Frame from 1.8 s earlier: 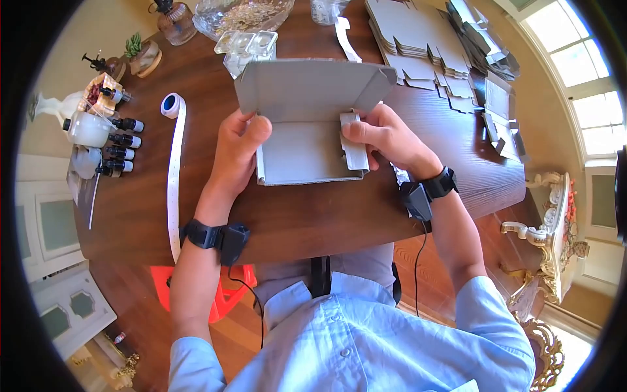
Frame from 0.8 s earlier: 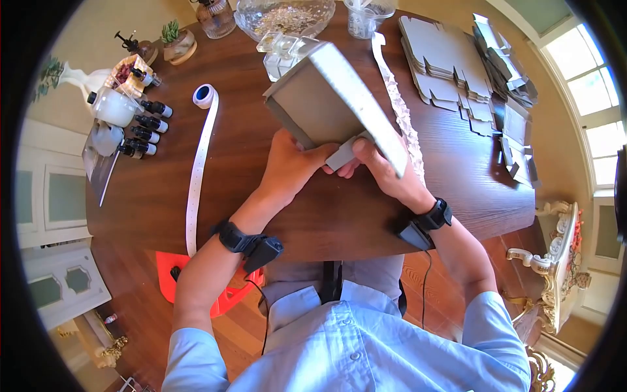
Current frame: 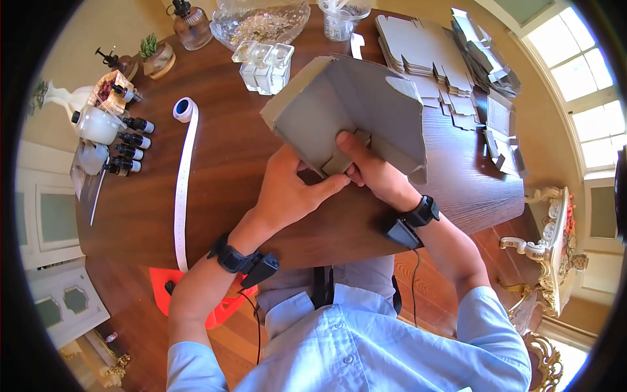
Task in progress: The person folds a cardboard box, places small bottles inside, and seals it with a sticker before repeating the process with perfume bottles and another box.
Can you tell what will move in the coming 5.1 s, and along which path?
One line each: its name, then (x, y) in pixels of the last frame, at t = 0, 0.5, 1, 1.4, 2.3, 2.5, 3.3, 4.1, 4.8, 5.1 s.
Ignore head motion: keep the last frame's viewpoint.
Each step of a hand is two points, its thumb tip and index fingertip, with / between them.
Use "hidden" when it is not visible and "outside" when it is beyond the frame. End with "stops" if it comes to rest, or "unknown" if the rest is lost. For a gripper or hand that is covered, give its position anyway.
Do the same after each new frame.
gray cardboard box: (343, 118) (351, 121) (345, 121) (339, 117) (308, 144) (302, 138) (302, 129) (304, 135) (314, 134) (310, 130)
left hand: (344, 178)/(334, 146) (341, 176)/(334, 153) (336, 170)/(331, 153) (332, 166)/(329, 153) (188, 139)/(189, 138) (143, 150)/(142, 149) (126, 155)/(115, 153) (118, 161)/(115, 159) (333, 140)/(330, 130) (320, 154)/(320, 143)
right hand: (339, 134)/(337, 146) (339, 148)/(338, 154) (343, 152)/(339, 157) (351, 136)/(345, 140) (342, 142)/(344, 144) (339, 142)/(342, 136) (344, 133)/(365, 141) (345, 133)/(353, 135) (351, 127)/(352, 128) (349, 129)/(352, 130)

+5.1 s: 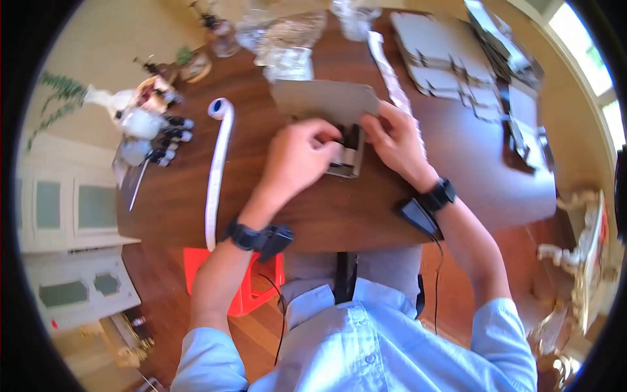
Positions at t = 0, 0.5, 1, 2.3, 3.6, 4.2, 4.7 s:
gray cardboard box: (328, 122) (319, 133) (319, 132) (328, 133) stops
small dark bottle with white label: hidden hidden hidden (304, 161) (311, 145) stops
small dark bottle with white label: hidden hidden hidden hidden hidden (229, 138) (302, 146)
left hand: (337, 144)/(337, 134) (198, 123)/(197, 118) (179, 123)/(171, 118) (313, 144)/(315, 136) (169, 121)/(164, 115) (203, 123)/(205, 117) (291, 118)/(292, 114)

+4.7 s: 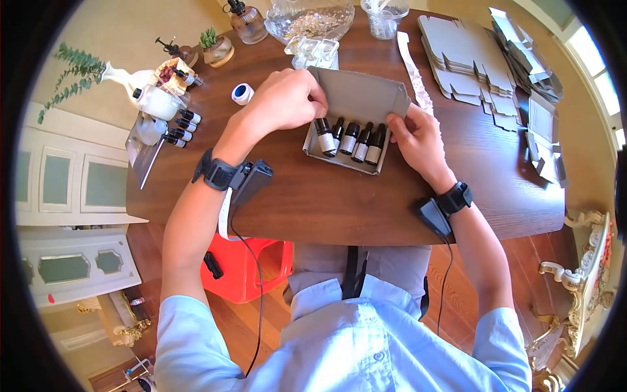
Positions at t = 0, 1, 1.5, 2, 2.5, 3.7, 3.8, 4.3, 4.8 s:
gray cardboard box: (353, 122) (354, 119) (343, 120) (333, 115) (333, 115) (333, 115) (333, 115) (333, 115) (351, 128)
small white sticker: hidden hidden hidden hidden hidden hidden hidden (358, 120) (379, 82)
left hand: (317, 108)/(318, 105) (327, 112)/(329, 110) (295, 115)/(293, 111) (241, 144)/(230, 136) (239, 145)/(237, 135) (234, 142)/(236, 136) (231, 137)/(231, 133) (260, 115)/(265, 96) (332, 90)/(332, 92)
right hand: (390, 117)/(390, 119) (391, 118)/(392, 121) (389, 119)/(392, 120) (413, 151)/(409, 131) (249, 149)/(248, 146) (245, 140)/(250, 136) (265, 152)/(270, 148) (362, 123)/(362, 116) (384, 85)/(381, 87)

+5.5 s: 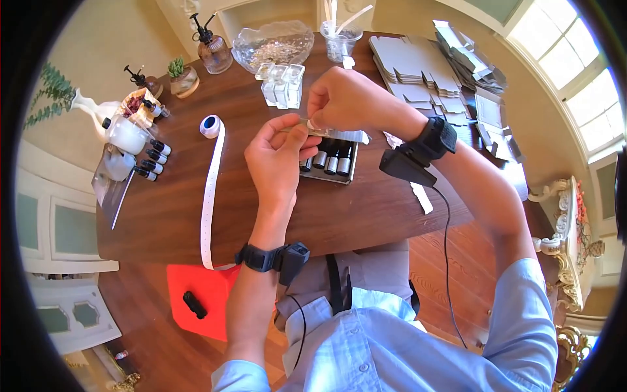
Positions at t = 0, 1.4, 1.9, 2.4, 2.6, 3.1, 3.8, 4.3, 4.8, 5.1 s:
gray cardboard box: (331, 152) (323, 140) (322, 143) (326, 156) (325, 164) (328, 160) (321, 146) (320, 142) (329, 141) (329, 140)
left hand: (300, 124)/(298, 119) (294, 132)/(285, 112) (277, 122)/(277, 118) (285, 155)/(288, 145) (286, 193)/(290, 173) (298, 184)/(295, 169) (288, 141)/(290, 134) (291, 149)/(295, 141) (294, 153)/(298, 136) (294, 152)/(294, 141)
right hand: (318, 121)/(321, 117) (364, 142)/(373, 125) (359, 125)/(359, 121) (362, 146)/(355, 130) (367, 187)/(359, 153) (346, 183)/(351, 145) (335, 146)/(358, 134) (336, 142)/(357, 136) (353, 133)/(368, 126) (368, 118)/(380, 118)

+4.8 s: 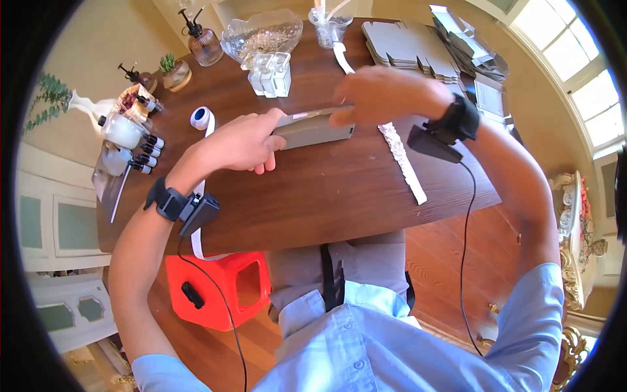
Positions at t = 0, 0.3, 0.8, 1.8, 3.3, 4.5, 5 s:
gray cardboard box: (313, 128) (313, 127) (314, 126) (314, 139) (317, 155) (515, 193) (509, 150)
gray cardboard box: (491, 105) (491, 105) (491, 105) (491, 105) (491, 105) (491, 105) (532, 97)
left hand: (278, 141)/(283, 125) (278, 141)/(280, 130) (276, 139)/(275, 134) (302, 158)/(291, 134) (304, 178)/(301, 133) (503, 150)/(512, 138) (521, 114)/(535, 118)
right hand: (338, 119)/(355, 112) (354, 104)/(367, 104) (369, 117)/(373, 120) (338, 138)/(346, 131) (337, 172)/(330, 135) (510, 217)/(525, 197) (507, 169)/(521, 166)

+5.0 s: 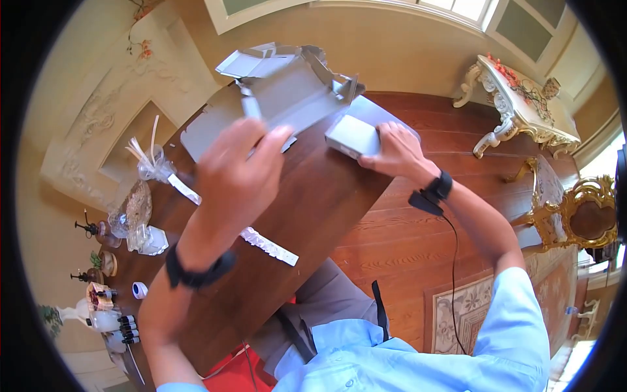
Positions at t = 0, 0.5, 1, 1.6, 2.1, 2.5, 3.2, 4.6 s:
gray cardboard box: (354, 138) (332, 126) stops
gray cardboard box: (294, 96) (221, 275) (202, 256) (188, 255) (188, 251) (190, 255) (197, 235) (193, 221)
left hand: (272, 147)/(286, 135) (215, 335)/(222, 327) (195, 329)/(182, 319) (170, 281)/(170, 275) (166, 279)/(163, 275) (163, 276)/(159, 266) (159, 285)/(160, 253) (163, 277)/(178, 267)
right hand: (365, 158)/(384, 134) (324, 169)/(341, 136) (223, 266)/(204, 241) (201, 258)/(192, 241) (202, 246)/(193, 241) (205, 246)/(195, 242) (198, 224)/(199, 225) (199, 236)/(198, 232)

